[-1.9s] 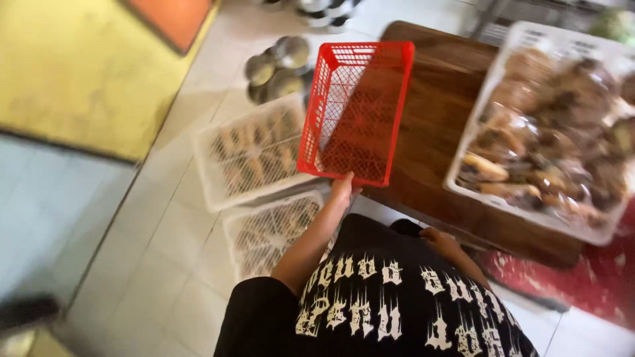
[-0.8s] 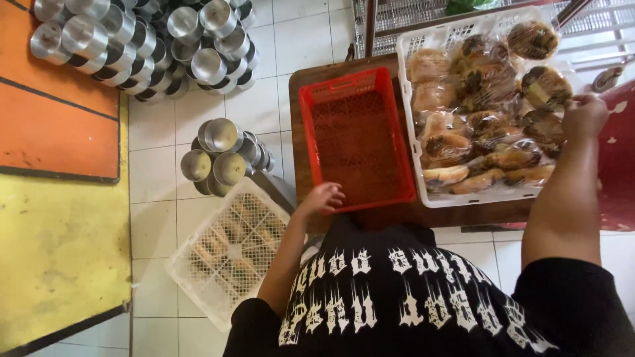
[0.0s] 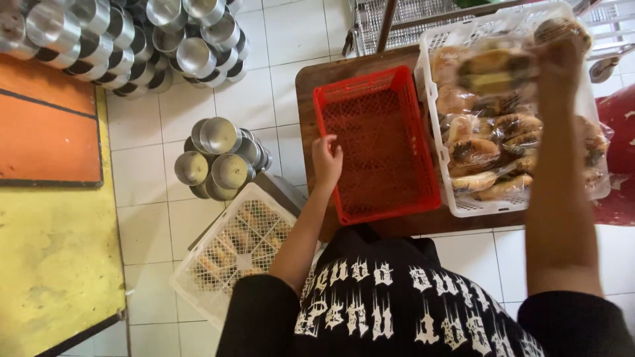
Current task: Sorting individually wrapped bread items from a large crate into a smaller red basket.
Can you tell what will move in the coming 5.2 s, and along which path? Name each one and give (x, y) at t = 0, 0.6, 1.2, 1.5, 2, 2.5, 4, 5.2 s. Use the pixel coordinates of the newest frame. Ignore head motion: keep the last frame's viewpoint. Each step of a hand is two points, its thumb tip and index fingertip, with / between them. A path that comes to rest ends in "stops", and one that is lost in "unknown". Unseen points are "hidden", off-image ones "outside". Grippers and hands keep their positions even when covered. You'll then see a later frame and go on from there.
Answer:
wrapped chocolate-topped bun: (493, 71) (343, 128) (327, 122) (322, 114) (315, 115) (316, 97) stops
wrapped chocolate-topped bun: (589, 141) (589, 141) (589, 141) (589, 141) (589, 141) (589, 141) (357, 127) (328, 115)
left hand: (340, 146)/(334, 139) (323, 110)/(314, 109) (311, 110)/(307, 108) (308, 104)/(309, 103) (302, 104)/(299, 104) (288, 118)/(282, 109) (344, 127)/(348, 121) (315, 131)/(313, 122)
right hand: (534, 57)/(536, 60) (370, 130)/(370, 132) (351, 133)/(350, 134) (338, 136)/(337, 132) (340, 156)/(342, 146) (479, 178)/(475, 170) (374, 116)/(381, 95) (337, 132)/(340, 107)

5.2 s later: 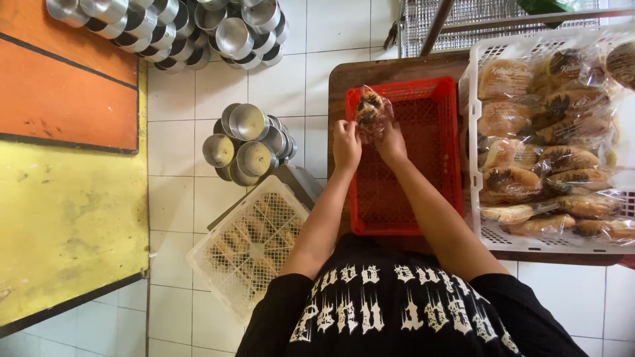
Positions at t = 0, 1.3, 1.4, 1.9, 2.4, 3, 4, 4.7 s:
wrapped chocolate-topped bun: (371, 116) (360, 110) stops
wrapped chocolate-topped bun: (622, 63) (622, 63) (622, 63) (626, 38) (621, 53) (370, 134) (361, 134) (361, 134)
left hand: (356, 132)/(355, 123) (330, 190)/(322, 182) (331, 197)/(323, 189) (329, 214)/(323, 204) (343, 203)/(334, 194) (347, 213)/(340, 199) (340, 217)/(337, 201) (342, 202)/(337, 188)
right hand: (378, 135)/(385, 110) (631, 103)/outside outside outside outside (385, 109)/(383, 106) (357, 172)/(358, 165) (370, 182)/(364, 175)

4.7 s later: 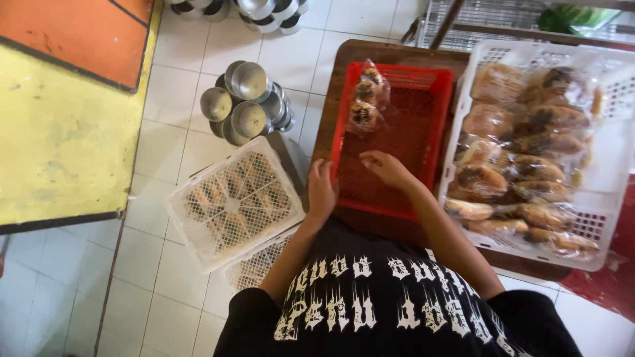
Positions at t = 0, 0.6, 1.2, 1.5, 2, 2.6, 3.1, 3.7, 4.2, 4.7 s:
wrapped chocolate-topped bun: (562, 241) (562, 241) (579, 238) (571, 223) (446, 183) (405, 156) (401, 162) (397, 163) (402, 168) (407, 170)
left hand: (335, 177)/(333, 162) (369, 170)/(361, 149) (381, 174)/(375, 156) (438, 190)/(435, 169) (433, 202)/(432, 172) (399, 177)/(394, 155) (387, 138)/(392, 136) (393, 140)/(394, 136) (391, 137)/(393, 132) (389, 135)/(393, 131)
right hand: (366, 164)/(362, 157) (613, 210)/(617, 199) (609, 238)/(613, 236) (596, 210)/(599, 205) (450, 158)/(445, 153) (431, 152)/(430, 156) (425, 157)/(425, 154) (409, 171)/(417, 164) (420, 179)/(431, 173) (425, 173)/(445, 171)

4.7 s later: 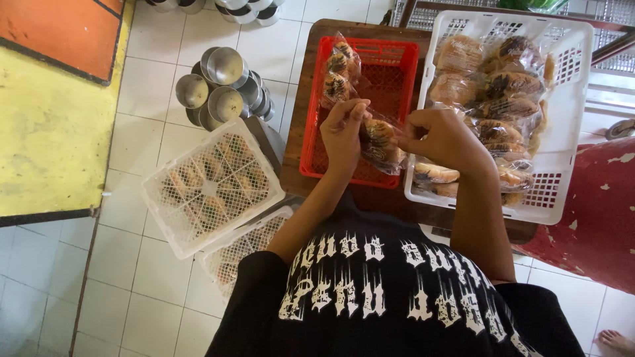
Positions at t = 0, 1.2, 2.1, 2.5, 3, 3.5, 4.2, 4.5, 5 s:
wrapped chocolate-topped bun: (381, 139) (345, 115) (341, 146) (343, 153) (342, 154) (343, 151) (347, 164) (347, 161) (347, 147)
left hand: (362, 106)/(366, 102) (313, 91)/(317, 89) (321, 126)/(319, 122) (319, 137)/(330, 137) (321, 141)/(328, 144) (320, 137)/(327, 139) (325, 161)/(333, 158) (330, 154)/(333, 153) (328, 136)/(329, 136)
right hand: (400, 143)/(419, 141) (370, 102)/(369, 110) (364, 129)/(366, 140) (365, 138)/(367, 145) (362, 139)/(367, 147) (367, 146)/(359, 141) (361, 163)/(361, 162) (368, 160)/(363, 157) (372, 143)/(379, 146)

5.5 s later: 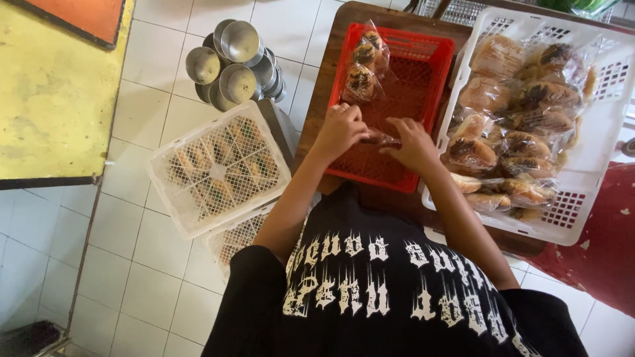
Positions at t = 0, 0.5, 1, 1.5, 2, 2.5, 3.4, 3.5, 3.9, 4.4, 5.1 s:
wrapped chocolate-topped bun: (375, 138) (366, 146) (358, 112) (360, 101) (370, 102) stops
wrapped chocolate-topped bun: (527, 169) (527, 169) (527, 169) (527, 169) (527, 169) (537, 174) (516, 152) (480, 154) (409, 141) (386, 139) (368, 123)
left hand: (369, 137)/(364, 133) (351, 130)/(345, 119) (329, 151)/(325, 127) (333, 153)/(328, 127) (333, 140)/(324, 117) (337, 132)/(319, 110) (411, 143)/(410, 123) (423, 151)/(425, 126) (390, 143)/(391, 129) (369, 150)/(364, 142) (343, 149)/(337, 123)
right hand: (380, 152)/(393, 118) (365, 159)/(369, 140) (356, 121)/(366, 101) (357, 110)/(369, 84) (423, 121)/(437, 98) (545, 185)/(557, 178) (547, 137)/(543, 144) (507, 135)/(504, 138) (450, 126)/(449, 125) (394, 141)/(390, 137) (377, 136)/(381, 115)

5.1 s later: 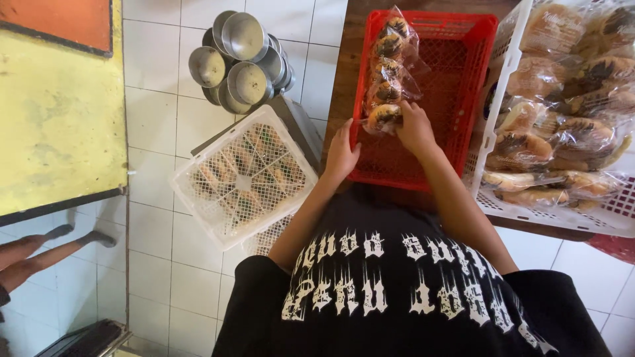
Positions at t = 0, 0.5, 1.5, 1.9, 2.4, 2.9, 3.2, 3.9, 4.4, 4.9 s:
wrapped chocolate-topped bun: (521, 150) (521, 150) (521, 150) (521, 150) (521, 150) (521, 150) (521, 150) (521, 150) (563, 158) (595, 142)
left hand: (360, 144)/(350, 118) (360, 141)/(353, 120) (360, 137)/(353, 121) (356, 134)/(351, 123) (349, 136)/(352, 126) (351, 136)/(353, 126) (351, 124)/(350, 118) (393, 122)/(387, 104) (418, 145)/(418, 130) (411, 149)/(413, 142)
right hand: (395, 126)/(398, 103) (397, 125)/(398, 103) (392, 117)/(402, 79) (387, 124)/(395, 102) (388, 127)/(397, 84) (398, 111)/(398, 79) (481, 101)/(488, 86) (625, 169)/(630, 162) (552, 134)/(568, 114) (579, 119)/(586, 118)

